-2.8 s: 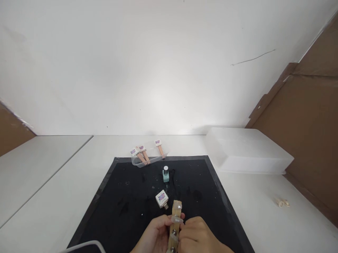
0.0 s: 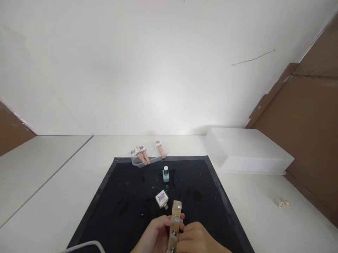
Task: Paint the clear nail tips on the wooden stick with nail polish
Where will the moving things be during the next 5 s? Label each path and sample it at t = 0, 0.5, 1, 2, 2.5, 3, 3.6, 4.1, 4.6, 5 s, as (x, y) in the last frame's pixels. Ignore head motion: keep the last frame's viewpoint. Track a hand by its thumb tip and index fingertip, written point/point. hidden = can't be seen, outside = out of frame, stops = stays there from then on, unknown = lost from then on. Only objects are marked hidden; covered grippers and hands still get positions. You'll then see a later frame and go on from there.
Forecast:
right hand: outside outside outside (186, 244)/outside (176, 248)/outside (180, 244)/outside (181, 243)/outside (185, 249)/outside (184, 248)/outside (187, 244)/outside

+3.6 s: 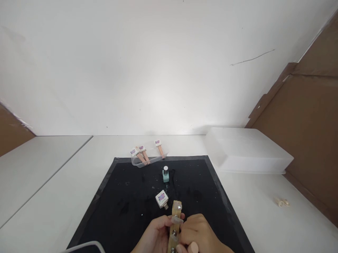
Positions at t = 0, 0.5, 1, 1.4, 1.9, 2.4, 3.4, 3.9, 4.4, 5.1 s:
pink nail polish brush cap: (192, 249) (194, 251) (194, 251) (198, 248) (194, 241) (198, 231) (198, 229) (200, 220) (197, 227) (198, 217)
right hand: (181, 243)/outside (185, 249)/outside (184, 248)/outside (187, 244)/outside (185, 232)/(189, 249) (189, 220)/(186, 233) (189, 220)/(185, 231) (194, 209)/(197, 230) (188, 220)/(185, 230) (192, 207)/(190, 223)

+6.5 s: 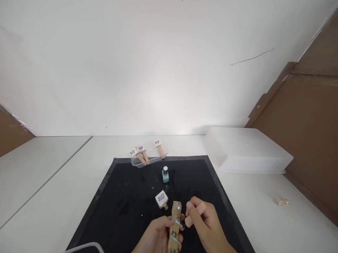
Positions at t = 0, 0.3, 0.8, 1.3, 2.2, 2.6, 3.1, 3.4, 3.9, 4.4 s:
pink nail polish brush cap: (195, 214) (196, 216) (195, 218) (194, 221) (199, 245) hidden hidden hidden hidden hidden
left hand: (175, 221)/(181, 217) (175, 221)/(181, 216) (174, 221)/(179, 218) (175, 221)/(178, 219) (174, 220)/(181, 213) (172, 216)/(181, 210) stops
right hand: (187, 201)/(193, 228) (188, 201)/(198, 228) (187, 205)/(189, 229) (186, 211)/(187, 230) (186, 245)/outside outside outside outside outside (180, 252)/outside

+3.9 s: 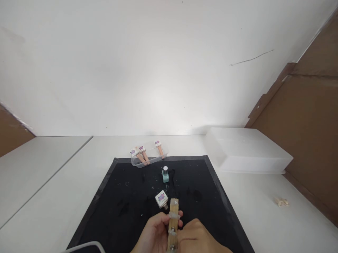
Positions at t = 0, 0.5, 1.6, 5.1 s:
wooden stick with clear nail tips: (173, 229) (173, 229) (162, 207) hidden
pink nail polish brush cap: hidden hidden (201, 197) (225, 228)
left hand: (172, 215)/(181, 211) (173, 215)/(181, 211) (158, 199)/(160, 186) unknown
right hand: outside (180, 251)/outside (199, 184)/(193, 194) (219, 207)/(228, 234)

